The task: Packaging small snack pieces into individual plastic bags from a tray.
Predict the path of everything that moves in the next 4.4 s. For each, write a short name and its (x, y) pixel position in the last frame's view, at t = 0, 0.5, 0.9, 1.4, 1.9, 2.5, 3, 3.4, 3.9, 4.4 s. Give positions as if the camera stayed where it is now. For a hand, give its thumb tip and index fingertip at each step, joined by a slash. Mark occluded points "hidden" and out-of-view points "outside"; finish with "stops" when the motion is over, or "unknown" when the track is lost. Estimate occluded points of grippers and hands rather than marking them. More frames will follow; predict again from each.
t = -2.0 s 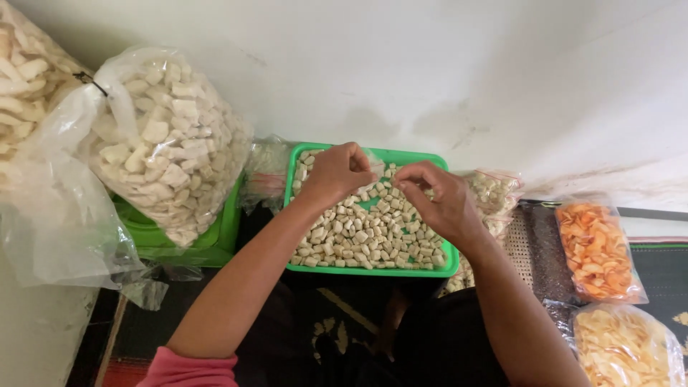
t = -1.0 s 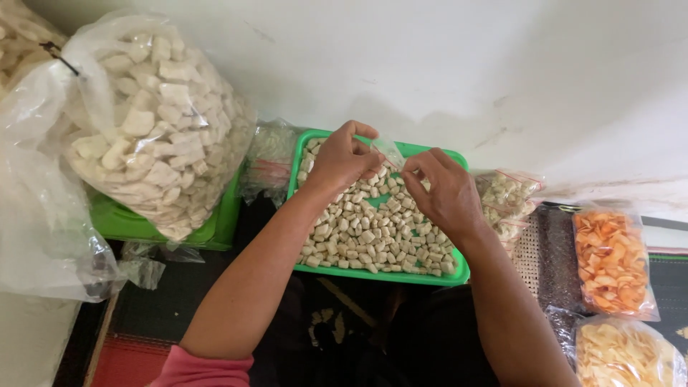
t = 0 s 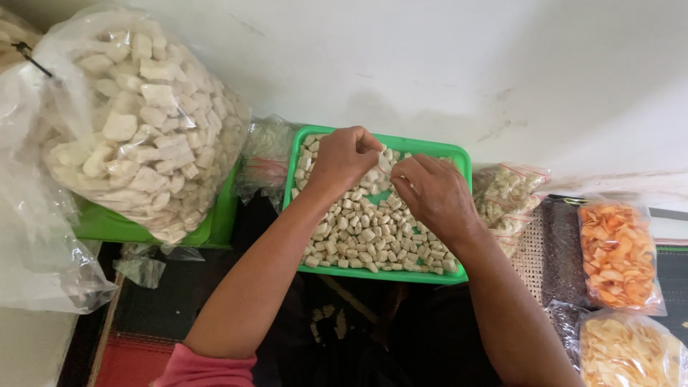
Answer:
small clear zip bag: (384, 164) (383, 167) (402, 159) (407, 155) (409, 152) (394, 182) (388, 172) (373, 163) (374, 163) (385, 179)
left hand: (373, 157)/(379, 151) (388, 161)/(374, 160) (385, 168)/(364, 140) (369, 178)/(371, 174) (387, 185)/(385, 185) (384, 180)/(393, 171) (358, 161)/(363, 165) (345, 151)/(349, 155) (345, 153)/(350, 158) (356, 164)/(362, 170)
right hand: (394, 175)/(394, 175) (391, 185)/(384, 169) (414, 173)/(410, 171) (419, 167)/(419, 170) (429, 157)/(423, 163) (404, 184)/(405, 181) (412, 173)/(400, 157) (394, 198)/(387, 187) (394, 213)/(387, 205) (420, 162)/(428, 144)

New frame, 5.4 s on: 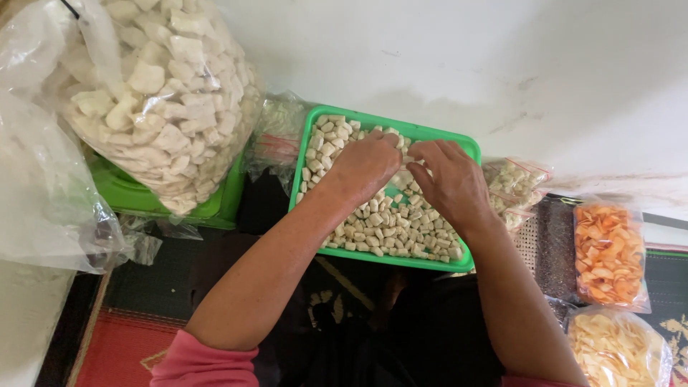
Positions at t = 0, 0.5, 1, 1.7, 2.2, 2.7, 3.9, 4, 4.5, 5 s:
small clear zip bag: (402, 168) (399, 166) (389, 148) (404, 163) (403, 165) (401, 161) (411, 168) (410, 170) (411, 166) (403, 164)
left hand: (373, 159)/(385, 161) (370, 153)/(379, 156) (357, 145)/(365, 143) (372, 155)/(379, 158) (377, 155)/(386, 161) (374, 148)/(383, 154) (378, 160)/(387, 164) (379, 163)/(388, 168) (379, 161)/(387, 165) (373, 154)/(383, 157)
right hand: (410, 163)/(411, 153) (402, 176)/(402, 165) (378, 224)/(374, 203) (416, 161)/(425, 147) (414, 176)/(407, 164) (438, 165)/(434, 138) (430, 162)/(429, 150) (423, 163)/(424, 155) (437, 155)/(421, 152) (444, 191)/(435, 174)

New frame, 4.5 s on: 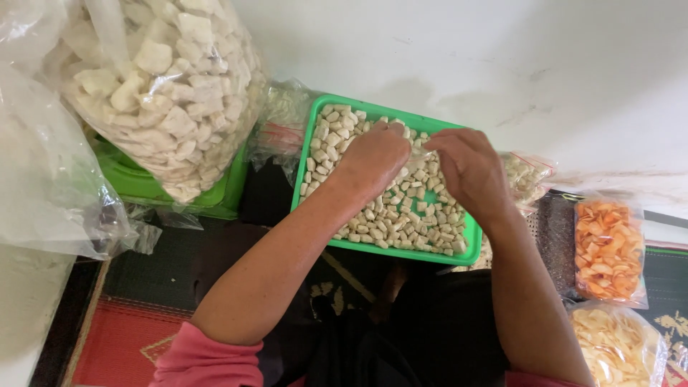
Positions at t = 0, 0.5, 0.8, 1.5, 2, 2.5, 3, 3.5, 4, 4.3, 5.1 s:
small clear zip bag: (414, 159) (405, 157) (408, 153) (406, 153) (406, 153) (413, 158) (409, 166) (409, 170) (411, 162) (405, 146) (415, 159)
left hand: (382, 153)/(390, 157) (376, 146)/(385, 150) (377, 145)/(385, 150) (374, 143)/(383, 150) (373, 145)/(382, 150) (378, 152)/(387, 156) (378, 155)/(387, 159) (385, 160)/(394, 164) (381, 152)/(390, 157) (372, 139)/(381, 141) (382, 151)/(389, 155)
right hand: (441, 148)/(425, 144) (445, 185)/(436, 168) (417, 200)/(417, 191) (400, 204)/(398, 188) (402, 198)/(397, 189) (434, 157)/(428, 143) (425, 161)/(414, 144) (414, 151)/(414, 147) (429, 157)/(421, 159) (416, 192)/(408, 181) (438, 152)/(435, 138)

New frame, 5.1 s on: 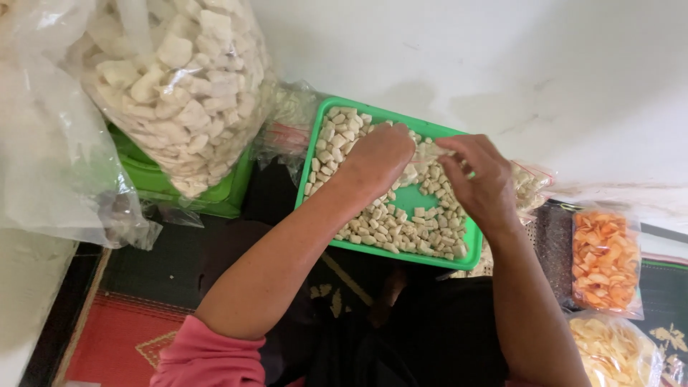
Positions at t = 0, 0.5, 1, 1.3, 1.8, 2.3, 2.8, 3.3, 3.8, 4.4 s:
small clear zip bag: (419, 162) (415, 166) (414, 169) (408, 174) (409, 154) (408, 157) (413, 164) (413, 170) (416, 168) (409, 153)
right hand: (441, 155)/(439, 142) (430, 164)/(425, 151) (425, 173)/(418, 164) (422, 187)/(409, 169) (421, 216)/(415, 207) (407, 220)/(404, 211) (448, 160)/(453, 149) (428, 163)/(425, 158) (431, 168)/(429, 159) (444, 184)/(438, 153)

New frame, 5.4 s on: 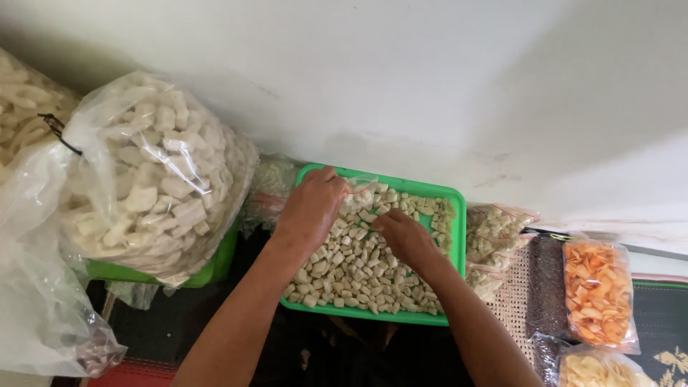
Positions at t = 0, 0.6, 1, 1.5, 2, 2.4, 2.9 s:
small clear zip bag: (358, 193) (363, 192) (368, 196) (365, 205) (375, 219) (376, 222) (366, 203)
left hand: (347, 194)/(341, 198) (357, 187)/(348, 192) (358, 190)/(351, 194) (346, 199)/(346, 203) (357, 209)/(361, 210) (361, 211)/(365, 214) (346, 195)/(348, 198)
right hand: (384, 231)/(373, 224) (389, 221)/(383, 209) (385, 226)/(375, 216) (394, 216)/(393, 205) (388, 213)/(383, 209) (398, 219)/(382, 212) (387, 214)/(378, 205)

